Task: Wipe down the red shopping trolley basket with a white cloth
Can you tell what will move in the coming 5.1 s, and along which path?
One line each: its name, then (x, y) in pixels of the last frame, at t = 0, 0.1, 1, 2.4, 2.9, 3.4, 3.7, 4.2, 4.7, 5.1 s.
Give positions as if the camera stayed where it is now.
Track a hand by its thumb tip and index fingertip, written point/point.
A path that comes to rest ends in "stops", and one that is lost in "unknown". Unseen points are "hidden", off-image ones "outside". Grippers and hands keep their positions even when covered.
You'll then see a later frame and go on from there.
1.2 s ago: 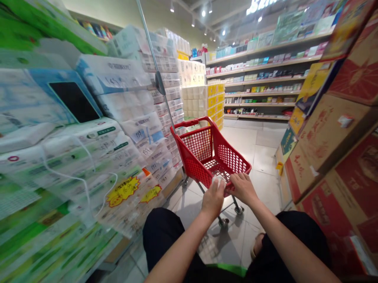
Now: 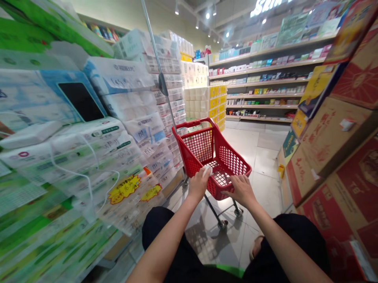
red shopping trolley: (213, 160) (212, 159) (216, 161) (216, 160) (220, 158) (219, 154) (218, 154) (213, 154) stops
white cloth: (207, 170) (210, 173) (209, 168) (205, 163) (223, 176) (213, 167) (205, 173) (201, 172) (215, 178) (214, 176)
left hand: (205, 179)/(211, 170) (211, 182)/(216, 173) (205, 176)/(213, 168) (204, 171)/(210, 161) (221, 186)/(229, 177) (212, 174)/(218, 167) (208, 184)/(213, 171) (206, 183)/(209, 169) (211, 187)/(219, 174) (217, 186)/(219, 172)
right hand: (225, 189)/(229, 182) (226, 189)/(230, 182) (229, 192)/(233, 193) (230, 189)/(234, 190) (229, 187)/(229, 182) (233, 175)/(237, 175) (223, 182)/(222, 170) (231, 182)/(228, 168) (235, 186)/(228, 171) (227, 188)/(222, 171)

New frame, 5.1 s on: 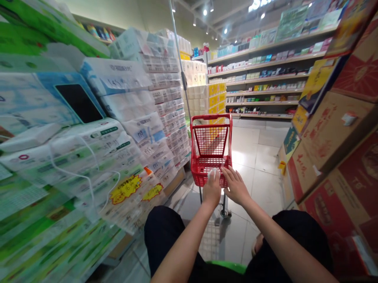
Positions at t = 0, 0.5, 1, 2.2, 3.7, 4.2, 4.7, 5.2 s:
red shopping trolley: (211, 153) (213, 155) (212, 156) (211, 156) (225, 155) (226, 157) (225, 159) (221, 159)
white cloth: (214, 175) (207, 174) (216, 176) (201, 176) (211, 170) (224, 173) (225, 175) (215, 165)
left hand: (217, 185)/(219, 170) (206, 185)/(211, 170) (214, 187)/(221, 174) (201, 187)/(206, 173) (207, 179)/(214, 167) (218, 178)/(227, 172) (226, 183)/(231, 177) (212, 172)/(218, 165)
right hand: (227, 186)/(223, 169) (235, 187)/(229, 169) (235, 189)/(227, 170) (231, 188)/(228, 170) (237, 190)/(235, 180) (239, 191)/(237, 183) (246, 193)/(244, 187) (246, 191)/(244, 186)

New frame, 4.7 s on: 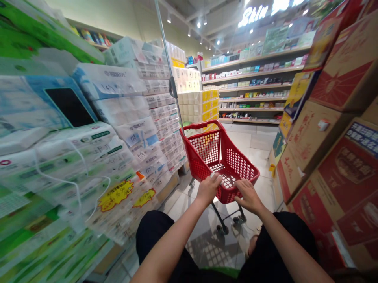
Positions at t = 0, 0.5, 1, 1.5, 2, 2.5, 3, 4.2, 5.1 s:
red shopping trolley: (217, 162) (213, 162) (214, 164) (214, 163) (213, 164) (212, 164) (211, 160) stops
white cloth: (217, 178) (207, 169) (221, 185) (216, 180) (196, 163) (212, 179) (210, 180) (206, 185) (228, 184)
left hand: (218, 186)/(223, 180) (204, 175)/(210, 168) (215, 192)/(223, 184) (212, 189)/(219, 179) (193, 168)/(200, 160) (210, 185)/(216, 178) (206, 190)/(214, 180) (213, 198)/(214, 179) (208, 190)/(209, 181)
right hand: (237, 195)/(234, 189) (237, 193)/(235, 188) (223, 194)/(224, 195) (223, 194)/(224, 193) (223, 194)/(225, 195) (219, 192)/(220, 193) (227, 187)/(229, 180) (217, 186)/(218, 181) (236, 185)/(225, 176)

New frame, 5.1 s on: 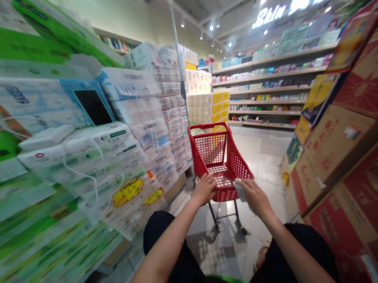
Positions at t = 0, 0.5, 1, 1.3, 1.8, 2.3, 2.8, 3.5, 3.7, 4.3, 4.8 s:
red shopping trolley: (219, 163) (219, 163) (218, 163) (221, 163) (228, 166) (225, 166) (216, 167) stops
white cloth: (239, 189) (237, 188) (256, 190) (235, 200) (258, 203) (269, 195) (241, 192) (230, 182) (215, 179) (216, 180) (259, 189)
left hand: (217, 194)/(218, 184) (219, 192)/(218, 184) (220, 194)/(219, 186) (225, 193)/(223, 185) (242, 197)/(240, 186) (237, 179)/(231, 175) (237, 180)/(230, 176) (213, 173)/(210, 169) (212, 170)/(210, 167) stops
right hand: (248, 191)/(236, 181) (235, 186)/(234, 184) (256, 185)/(249, 178) (236, 194)/(230, 183) (260, 199)/(252, 189) (273, 191)/(265, 182) (242, 185)/(239, 174) (232, 183)/(230, 168) (221, 181)/(213, 166) (222, 180)/(214, 167) (264, 187)/(259, 173)

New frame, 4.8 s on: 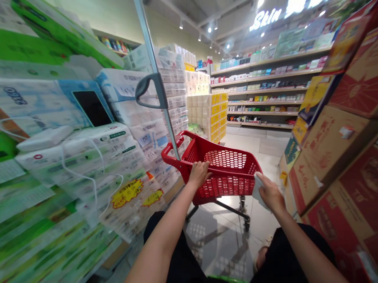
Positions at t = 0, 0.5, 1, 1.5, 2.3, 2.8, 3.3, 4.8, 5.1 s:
white cloth: (258, 189) (219, 181) (225, 176) (212, 167) (189, 162) (223, 176) (187, 158) (232, 190) (214, 183)
left hand: (211, 172)/(209, 165) (218, 172)/(217, 164) (226, 177)/(225, 167) (210, 175)/(217, 168) (188, 169)/(194, 161) (226, 183)/(232, 175) (189, 167)/(194, 157) (236, 202)/(245, 196) (222, 193)/(230, 189)
right hand: (264, 187)/(258, 173) (222, 174)/(222, 162) (237, 178)/(234, 168) (240, 186)/(236, 169) (234, 190)/(232, 171) (235, 192)/(233, 174) (233, 191)/(231, 172) (246, 195)/(242, 186) (242, 193)/(242, 188)

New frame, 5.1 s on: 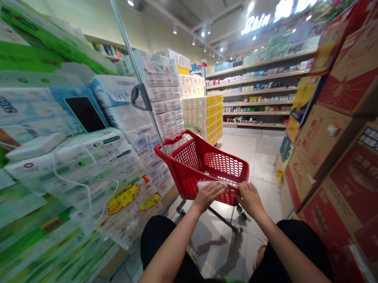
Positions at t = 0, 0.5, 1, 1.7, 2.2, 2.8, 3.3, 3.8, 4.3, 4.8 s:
red shopping trolley: (204, 167) (205, 169) (208, 168) (218, 165) (223, 167) (221, 166) (216, 166) stops
white cloth: (210, 185) (192, 178) (204, 181) (221, 185) (217, 176) (240, 192) (231, 203) (254, 187) (252, 191) (238, 200)
left hand: (217, 195)/(225, 190) (198, 183)/(203, 176) unknown
right hand: (237, 193)/(237, 189) (234, 194)/(234, 190) (235, 194)/(236, 192) (235, 194)/(236, 192) (234, 196)/(234, 194) (245, 188)/(247, 176) (234, 196)/(231, 188) (252, 183)/(247, 181) (246, 193)/(240, 187) (235, 203)/(228, 194)

